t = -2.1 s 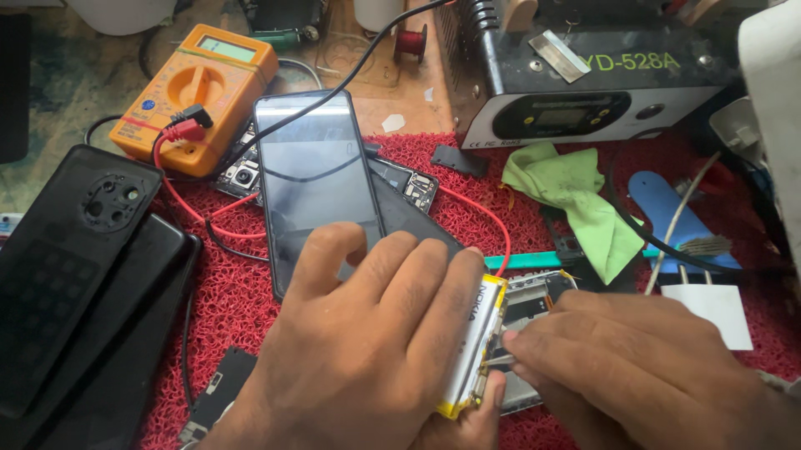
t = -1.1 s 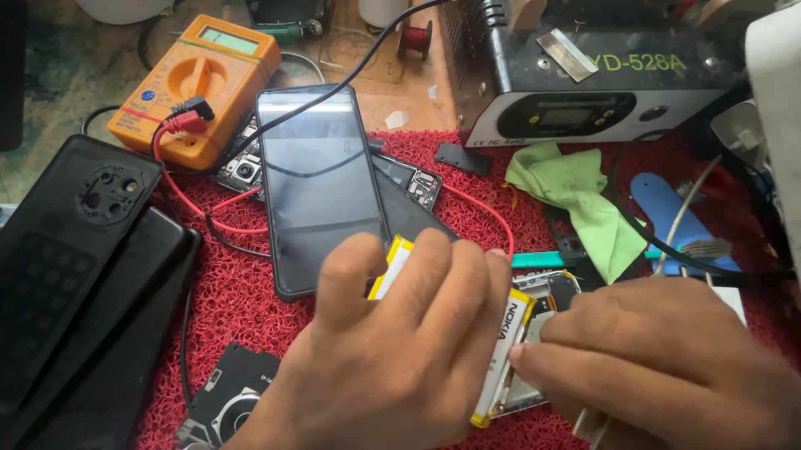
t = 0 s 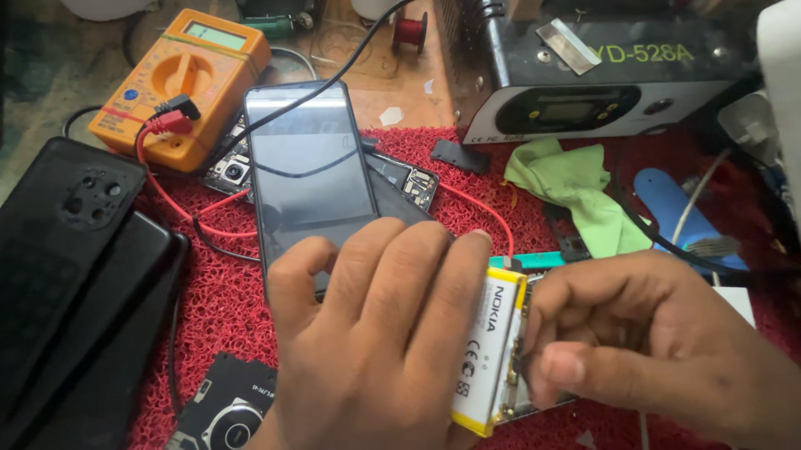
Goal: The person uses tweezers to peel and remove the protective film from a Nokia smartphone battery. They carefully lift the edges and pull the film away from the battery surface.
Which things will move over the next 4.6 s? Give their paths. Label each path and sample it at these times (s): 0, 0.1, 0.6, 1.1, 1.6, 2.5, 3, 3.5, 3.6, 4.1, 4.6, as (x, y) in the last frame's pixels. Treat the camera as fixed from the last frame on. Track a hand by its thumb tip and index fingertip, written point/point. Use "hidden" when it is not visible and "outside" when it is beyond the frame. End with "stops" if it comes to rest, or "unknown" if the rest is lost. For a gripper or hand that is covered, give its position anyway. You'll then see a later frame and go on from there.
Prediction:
Nokia battery with yellow edges: (476, 347) (482, 349) (495, 338) (491, 353) (491, 352) (491, 356) (492, 350) (492, 322) (488, 324) (470, 333) (459, 315)
metal tweezers: (564, 370) (566, 360) (577, 309) (596, 316) (585, 319) (589, 333) (582, 318) (588, 312) (582, 319) (579, 338) (593, 299)
yellow protective film strip: (513, 363) (518, 361) (527, 347) (525, 354) (529, 356) (529, 359) (524, 349) (525, 314) (525, 314) (513, 334) (512, 316)
left hand: (481, 316)/(464, 233) (481, 309)/(467, 230) (498, 313)/(470, 211) (490, 334)/(503, 244) (483, 327)/(491, 235) (483, 326)/(491, 238) (503, 347)/(516, 231) (515, 355)/(512, 253) (518, 359)/(514, 253) (506, 360)/(507, 288) (491, 326)/(460, 266)
right hand: (562, 363)/(533, 361) (546, 351)/(531, 354) (540, 350)/(530, 360) (548, 361)/(536, 374) (556, 356)/(531, 376) (540, 375)/(534, 385) (542, 356)/(533, 369) (550, 346)/(522, 358) (544, 353)/(514, 365) (524, 383)/(522, 362) (569, 354)/(514, 311)

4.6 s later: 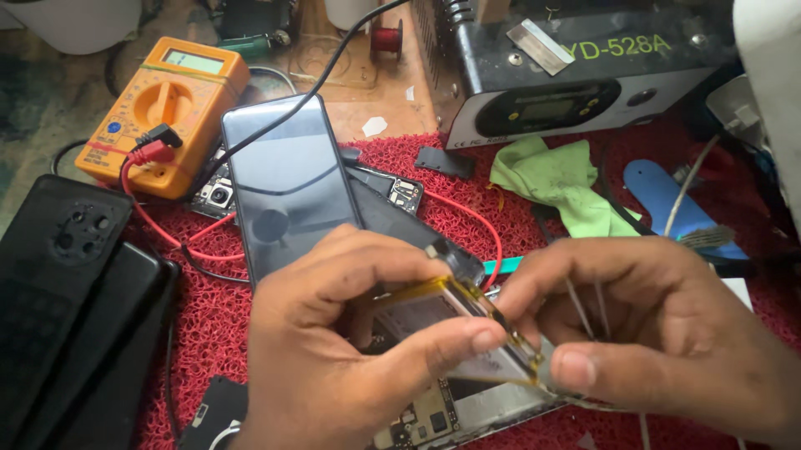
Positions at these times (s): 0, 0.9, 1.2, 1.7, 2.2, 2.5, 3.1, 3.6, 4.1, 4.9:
Nokia battery with yellow edges: (453, 333) (463, 313) (463, 320) (464, 322) (456, 318) (456, 320) (458, 321) (485, 330) (486, 337) (487, 353)
metal tweezers: (591, 312) (625, 346) (643, 387) (645, 396) (628, 390) (630, 391) (643, 395) (716, 277) (607, 301) (566, 332)
yellow protective film strip: (507, 333) (483, 271) (500, 288) (496, 290) (494, 286) (494, 286) (498, 287) (515, 301) (518, 307) (516, 325)
left hand: (484, 344)/(452, 283) (452, 306)/(407, 289) (468, 331)/(461, 271) (474, 330)/(469, 305) (468, 323)/(469, 301) (469, 323)/(469, 297) (477, 327)/(471, 298) (493, 348)/(473, 303) (505, 355)/(486, 309) (514, 371)/(501, 328)
right hand: (567, 370)/(510, 325) (519, 313)/(504, 272) (561, 345)/(511, 300) (580, 354)/(515, 313) (528, 338)/(497, 301) (534, 345)/(502, 301) (526, 335)/(512, 291) (669, 303)/(681, 236) (603, 300)/(576, 257) (562, 347)/(561, 310)

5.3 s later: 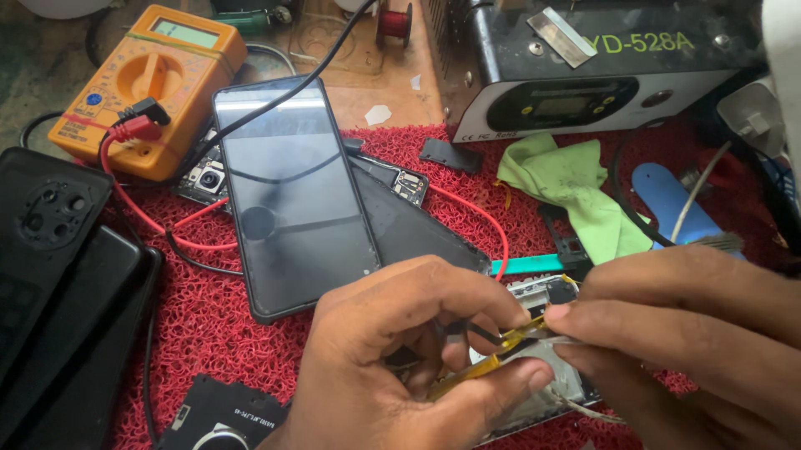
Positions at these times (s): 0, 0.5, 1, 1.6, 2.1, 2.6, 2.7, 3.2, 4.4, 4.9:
Nokia battery with yellow edges: (501, 357) (497, 365) (507, 376) (525, 405) (523, 398) (522, 402) (525, 417) (522, 421) (506, 426) (507, 426)
metal tweezers: (569, 340) (572, 346) (583, 354) (624, 384) (633, 384) (623, 354) (629, 350) (620, 365) (609, 379) (604, 372)
yellow protective film strip: (526, 331) (526, 342) (529, 360) (542, 399) (553, 402) (561, 387) (563, 406) (572, 422) (567, 432) (566, 433)
left hand: (529, 379)/(516, 330) (535, 391)/(519, 336) (533, 403)/(523, 356) (522, 433)/(526, 378) (589, 424)/(556, 359) (542, 428)/(520, 277) (550, 441)/(529, 271) (556, 444)/(536, 274) (542, 446)/(541, 334) outside/(530, 359)
right hand: (557, 352)/(565, 312) (557, 349)/(570, 315) (575, 362)/(568, 324) (582, 399)/(563, 370) (593, 402)/(580, 382) (589, 408)/(568, 358) (581, 412)/(581, 378) (579, 407)/(590, 405) (586, 422)/(606, 440) (585, 420)/(593, 444)

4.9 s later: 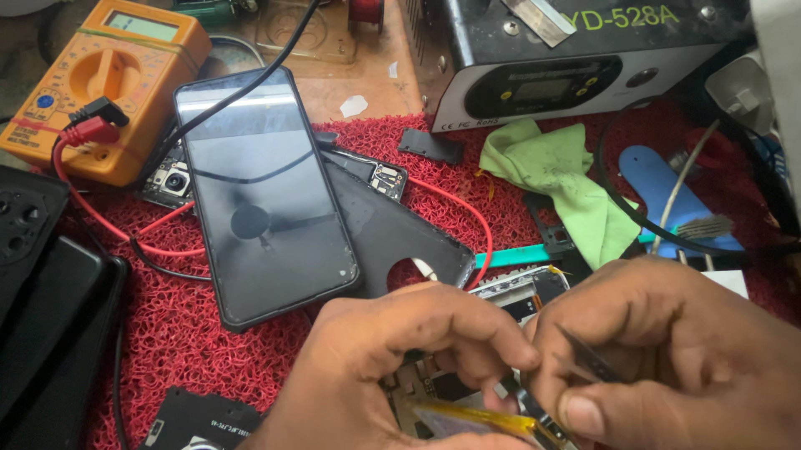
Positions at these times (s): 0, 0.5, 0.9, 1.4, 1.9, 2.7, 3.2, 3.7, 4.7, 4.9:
Nokia battery with yellow edges: (488, 426) (499, 406) (508, 401) (492, 410) (507, 428) (491, 415) (524, 433) (526, 427) (516, 440) (518, 437)
metal tweezers: (591, 363) (601, 340) (620, 362) (635, 382) (625, 378) (581, 351) (589, 328) (616, 358) (580, 382) (585, 379)
yellow protective film strip: (551, 429) (553, 424) hidden hidden hidden (542, 426) (543, 420) (550, 416) (538, 404) (541, 404)
left hand: outside/(512, 354) outside/(507, 373) (555, 437)/(541, 318) (540, 444)/(558, 346) (607, 432)/(616, 398) (561, 437)/(556, 371) (493, 417)/(491, 375) (479, 415)/(490, 377) (484, 417)/(500, 383) (491, 422)/(501, 387)
right hand: (571, 414)/(582, 437) (563, 399)/(567, 395) (574, 425)/(585, 426) (581, 439)/(583, 430) (578, 436)/outside (547, 403)/(518, 410) (546, 384)/(532, 364) (524, 377)/(516, 362) (580, 401)/(540, 380) (576, 407)/(555, 389)

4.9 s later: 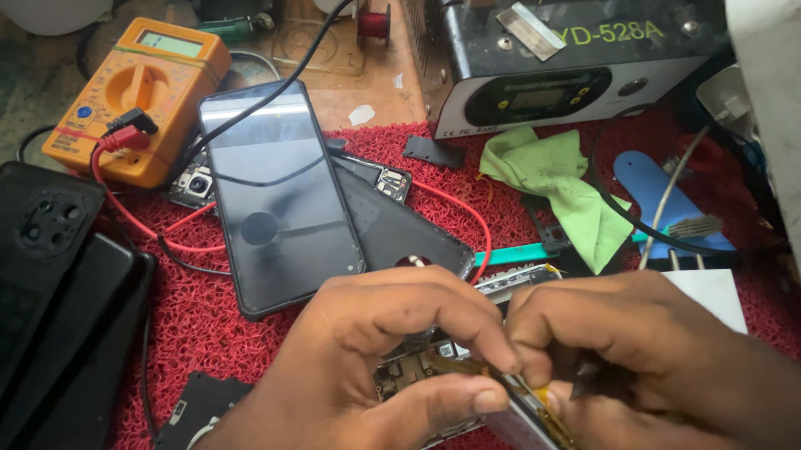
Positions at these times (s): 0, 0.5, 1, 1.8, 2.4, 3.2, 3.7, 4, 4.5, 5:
Nokia battery with yellow edges: (518, 420) (523, 415) (521, 398) (502, 391) (494, 383) (484, 385) (490, 382) (493, 364) (491, 409) (482, 395)
metal tweezers: (586, 375) (623, 373) (645, 360) (678, 339) (689, 317) (701, 294) (723, 287) hidden hidden hidden
yellow protective film strip: (542, 397) (568, 403) (589, 390) (604, 376) (598, 354) (607, 337) (617, 328) (602, 295) hidden hidden
left hand: (493, 405)/(504, 374) (479, 401)/(488, 368) (477, 394)/(487, 364) (475, 373)/(483, 271) (468, 355)/(443, 275) (451, 338)/(418, 273) (452, 336)/(425, 274) (453, 335)/(443, 248) (463, 403)/(465, 297) (481, 411)/(494, 379)
right hand: (576, 401)/(556, 384) (597, 412)/(603, 389) (622, 407)/(624, 380) (647, 390)/(655, 371) (656, 375)/(669, 358) (681, 359)/(681, 339) (689, 336)/(683, 321) (672, 253)/(645, 195) (575, 401)/(567, 396) (558, 421)/(564, 418)

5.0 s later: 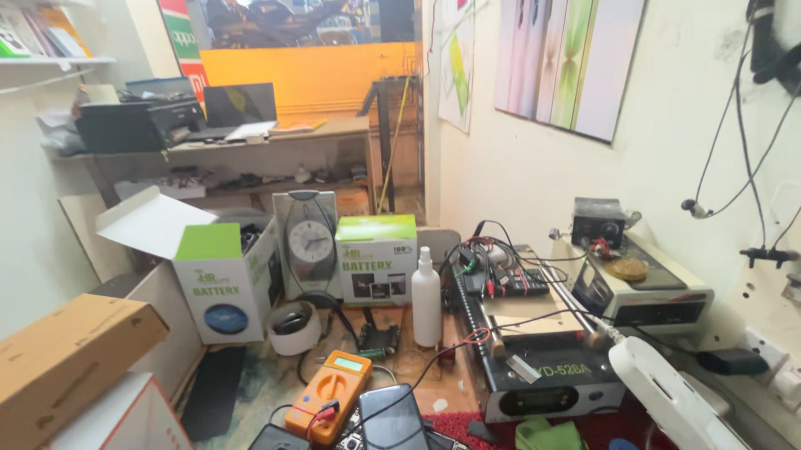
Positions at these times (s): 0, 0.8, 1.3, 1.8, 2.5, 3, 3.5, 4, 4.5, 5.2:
Nokia battery with yellow edges: (466, 404) (456, 391) (446, 375) (457, 367) (455, 359) (456, 404) (433, 421) (435, 408) (449, 387) (501, 384)
metal tweezers: hidden hidden (576, 304) (613, 243) (596, 255) (641, 282) (616, 325) (566, 318) (545, 320) (551, 308)
yellow protective film strip: hidden hidden hidden (539, 255) (541, 272) (518, 342) (488, 377) (470, 417) outside hidden
left hand: (468, 428)/(481, 399) (450, 378)/(435, 311) (451, 361)/(439, 287) (469, 358)/(468, 291) (468, 351)/(473, 284) (461, 344)/(483, 293) (460, 355)/(468, 337) (452, 347)/(468, 303) (442, 369)/(450, 265) (470, 371)/(468, 271)
right hand: (539, 437)/(544, 434) (522, 387)/(502, 358) (525, 329)/(506, 325) (556, 281)/(537, 247) (553, 288)/(535, 275) (589, 321)/(518, 281) (569, 353)/(526, 348) (502, 344)/(483, 301) (519, 353)/(490, 346) (523, 346)/(528, 358)

